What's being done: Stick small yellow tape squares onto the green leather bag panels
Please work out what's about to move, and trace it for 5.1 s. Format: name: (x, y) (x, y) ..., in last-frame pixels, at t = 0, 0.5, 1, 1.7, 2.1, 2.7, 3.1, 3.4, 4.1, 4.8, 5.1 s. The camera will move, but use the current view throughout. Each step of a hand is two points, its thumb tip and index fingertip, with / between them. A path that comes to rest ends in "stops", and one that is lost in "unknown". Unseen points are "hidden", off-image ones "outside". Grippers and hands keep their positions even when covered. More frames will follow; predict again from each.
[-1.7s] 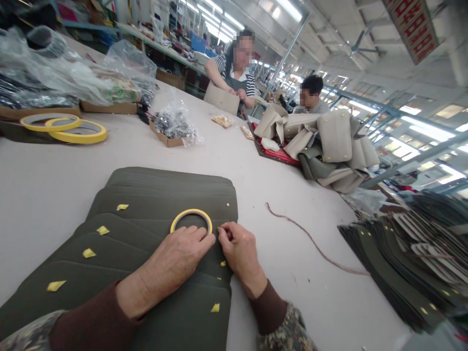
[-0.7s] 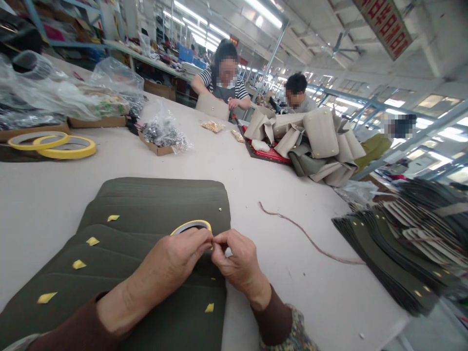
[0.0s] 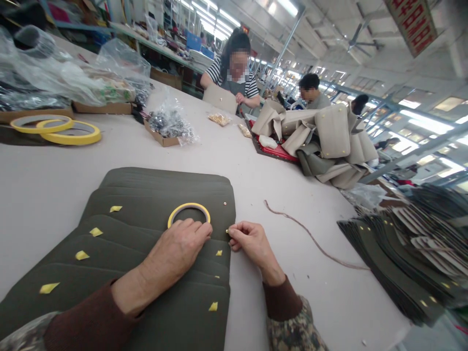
small yellow tape square: (227, 231) (227, 231) hidden hidden hidden (221, 257) (221, 257) (221, 257) hidden hidden hidden
small yellow tape square: hidden hidden hidden hidden hidden hidden (224, 225) (222, 224) (225, 235) hidden hidden
left hand: (205, 234)/(205, 239) (206, 235)/(205, 240) (207, 237)/(206, 242) (210, 241)/(217, 224) (208, 239)/(210, 247) (202, 244)/(205, 247) (201, 242)/(204, 246) (200, 245)/(204, 249) (204, 232)/(210, 224) (199, 238)/(209, 230) (204, 243)/(218, 223)
right hand: (229, 229)/(228, 234) (230, 230)/(230, 226) (227, 230)/(224, 235) (220, 239)/(213, 238) (222, 235)/(218, 238) (225, 225)/(222, 229) (227, 226)/(227, 225) (225, 225)/(221, 229) (230, 232)/(226, 234) (235, 226)/(223, 220) (219, 242)/(213, 237)

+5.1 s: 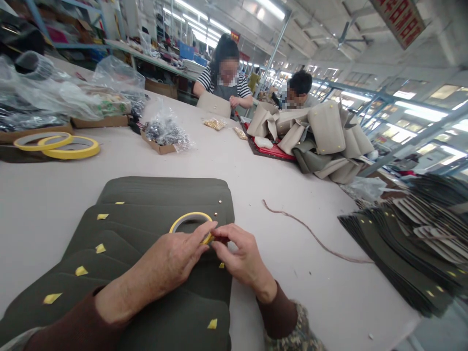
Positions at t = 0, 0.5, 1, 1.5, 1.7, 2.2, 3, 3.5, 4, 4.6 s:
yellow tape roll: (191, 229) (185, 229) (195, 237) (185, 228) (186, 229) (186, 228) (194, 223) (193, 218) (187, 218) (186, 221)
small yellow tape square: hidden (207, 239) (212, 244) (216, 247) (215, 248) (216, 246) (216, 257) stops
left hand: (202, 246)/(215, 225) (200, 241)/(206, 237) (207, 249)/(208, 257) (199, 244)/(200, 248) (199, 244)/(200, 248) (203, 240)/(202, 245) (209, 235)/(216, 217) (205, 226)/(209, 232) (198, 235)/(204, 240) (196, 238)/(200, 242)
right hand: (217, 243)/(210, 239) (217, 241)/(210, 245) (221, 233)/(220, 236) (221, 246)/(216, 249) (221, 246)/(215, 250) (222, 247)/(219, 253) (219, 235)/(213, 229) (219, 227)/(215, 231) (222, 222)/(223, 226) (222, 226)/(221, 221)

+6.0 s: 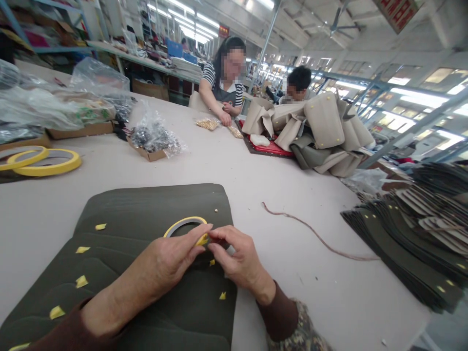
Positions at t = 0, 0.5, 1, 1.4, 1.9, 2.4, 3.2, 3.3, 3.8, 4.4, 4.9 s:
small yellow tape square: hidden hidden hidden hidden hidden hidden hidden hidden (221, 230) (216, 242) (216, 243)
left hand: (201, 248)/(209, 229) (198, 247)/(203, 250) (198, 252)/(203, 257) (199, 252)/(202, 255) (199, 251)/(203, 254) (197, 246)/(209, 240) (200, 242)/(203, 250) (201, 243)/(204, 251) (194, 253)/(197, 257) stops
right hand: (213, 246)/(208, 239) (215, 248)/(208, 252) (223, 236)/(224, 240) (221, 241)/(219, 247) (224, 237)/(225, 238) (221, 249)/(218, 253) (214, 242)/(210, 245) (212, 239)/(211, 241) (220, 230)/(221, 232) (220, 243)/(217, 243) (219, 243)/(216, 248)

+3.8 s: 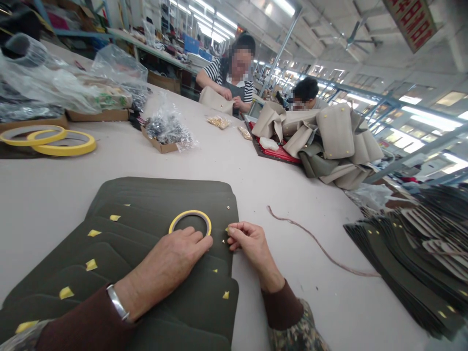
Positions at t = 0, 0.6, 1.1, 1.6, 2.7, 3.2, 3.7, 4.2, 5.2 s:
yellow tape roll: (190, 227) (189, 226) (188, 227) (197, 230) (195, 225) (194, 227) (198, 227) (200, 231) (191, 225)
small yellow tape square: (227, 229) (221, 241) (221, 241) (220, 255) hidden hidden hidden hidden hidden
left hand: (199, 249)/(202, 253) (201, 248)/(202, 252) (201, 246)/(203, 250) (211, 248)/(221, 229) (207, 244)/(208, 249) (210, 244)/(208, 251) (211, 245)/(212, 250) (214, 249)/(223, 231) (200, 246)/(204, 251)
right hand: (227, 228)/(227, 231) (225, 242)/(222, 241) (224, 242)/(221, 246) (228, 243)/(222, 237) (231, 242)/(230, 247) (234, 241)/(233, 239) (228, 245)/(225, 251) (223, 246)/(216, 247) (229, 232)/(228, 235)

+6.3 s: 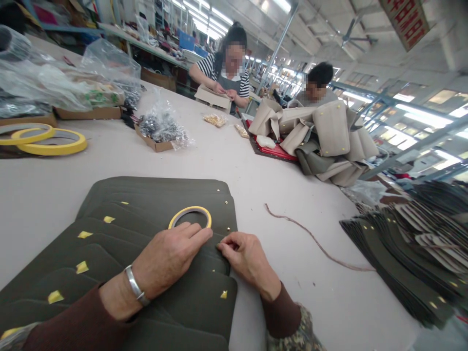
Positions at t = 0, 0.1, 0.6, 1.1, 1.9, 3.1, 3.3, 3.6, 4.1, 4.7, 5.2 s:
small yellow tape square: hidden hidden (212, 239) (231, 227) (230, 228) hidden hidden (223, 250) hidden hidden hidden
left hand: (201, 241)/(208, 241) (203, 242)/(215, 233) (210, 244)/(217, 238) (212, 244)/(212, 247) (202, 241)/(206, 243) (210, 242)/(217, 231) (209, 238)/(212, 241) (207, 237)/(208, 242) (194, 243)/(197, 249) (195, 241)/(197, 246) (197, 235)/(206, 232)
right hand: (222, 243)/(219, 249) (223, 244)/(219, 248) (222, 244)/(215, 248) (231, 228)/(231, 232) (233, 228)/(232, 233) (220, 241)/(213, 244) (221, 240)/(215, 244) (226, 226)/(227, 230) (225, 230)/(224, 235) (227, 232)/(226, 237) (221, 247)/(219, 250)

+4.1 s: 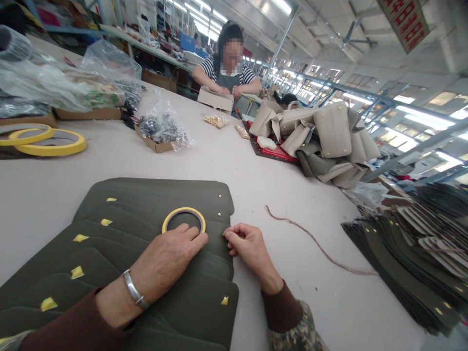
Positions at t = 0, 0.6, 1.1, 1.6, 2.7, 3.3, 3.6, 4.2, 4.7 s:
yellow tape roll: (184, 224) (183, 224) (187, 222) (194, 231) (176, 225) (176, 226) (176, 227) (185, 229) (188, 229)
left hand: (194, 246)/(197, 252) (195, 244)/(197, 249) (197, 239)/(207, 235) (206, 247)/(214, 235) (194, 242)/(194, 247) (194, 241)/(194, 247) (196, 242)/(194, 248) (202, 244)/(214, 225) (203, 245)/(205, 247)
right hand: (225, 233)/(225, 238) (227, 235)/(226, 241) (221, 250)/(220, 254) (220, 245)/(211, 249) (221, 242)/(221, 247) (219, 245)/(218, 240) (218, 249)/(215, 254) (220, 241)/(215, 237) (218, 247)/(211, 251)

